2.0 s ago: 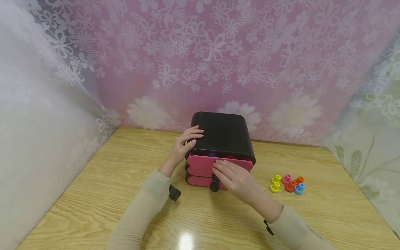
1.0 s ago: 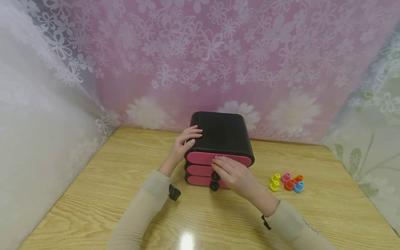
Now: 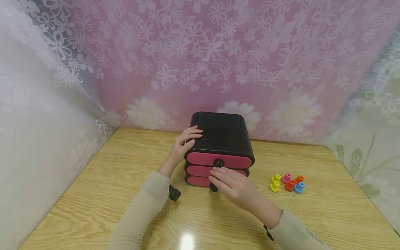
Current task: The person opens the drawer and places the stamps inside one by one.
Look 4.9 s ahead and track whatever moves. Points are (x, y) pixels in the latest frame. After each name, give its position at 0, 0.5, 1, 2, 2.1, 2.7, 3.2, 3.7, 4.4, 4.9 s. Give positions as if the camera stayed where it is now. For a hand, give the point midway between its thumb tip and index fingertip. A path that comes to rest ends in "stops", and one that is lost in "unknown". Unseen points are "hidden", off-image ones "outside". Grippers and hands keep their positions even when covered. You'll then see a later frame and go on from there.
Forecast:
pink drawer with black knob: (217, 172) (217, 172) (217, 172) (217, 172) (217, 172) (217, 174) (217, 178) (217, 180) (217, 186) hidden
right hand: (218, 179) (218, 185) (218, 182) (219, 179) (219, 180) (218, 181) (218, 188) (218, 193) (217, 209) unknown

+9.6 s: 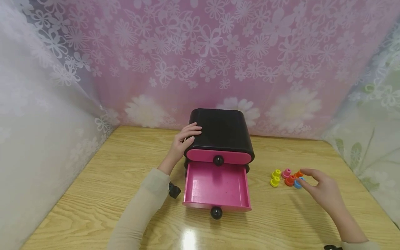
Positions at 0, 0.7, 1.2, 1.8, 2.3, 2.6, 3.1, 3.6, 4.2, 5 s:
blue stamp: (299, 183) (299, 183) (300, 183) (299, 184) (301, 184) (301, 181) (296, 178) (276, 180) (243, 182) (208, 185)
right hand: (302, 175) (306, 178) (304, 179) (303, 181) (304, 181) (305, 178) (300, 176) (282, 178) (248, 182) (212, 185)

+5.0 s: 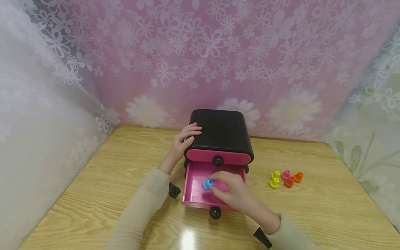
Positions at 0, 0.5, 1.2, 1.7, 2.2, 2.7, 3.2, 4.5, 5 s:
blue stamp: (208, 185) (199, 188) stops
right hand: (212, 185) (202, 188) (202, 190) (202, 189) (214, 186) (237, 182) (260, 177) (297, 171) (303, 172)

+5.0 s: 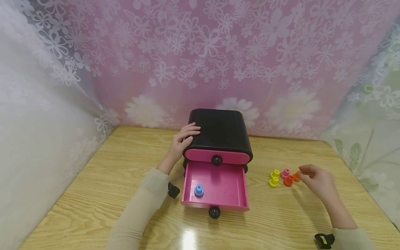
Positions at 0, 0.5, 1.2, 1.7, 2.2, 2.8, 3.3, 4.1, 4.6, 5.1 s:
red stamp: (288, 181) (288, 181) (288, 181) (288, 182) (288, 181) (286, 176) (270, 177) (233, 184) (219, 185) (215, 189)
right hand: (301, 171) (295, 175) (293, 179) (292, 180) (293, 179) (290, 174) (277, 176) (239, 184) (224, 185) (220, 187)

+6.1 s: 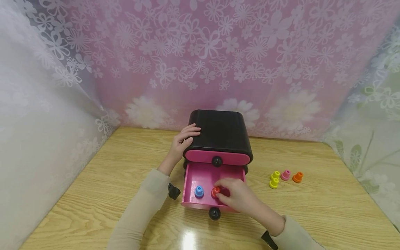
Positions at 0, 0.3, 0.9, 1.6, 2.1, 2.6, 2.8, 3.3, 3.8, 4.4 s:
right hand: (219, 192) (219, 192) (226, 189) (248, 183) (267, 180) (283, 179) (284, 178) (283, 176) (280, 180) (279, 181)

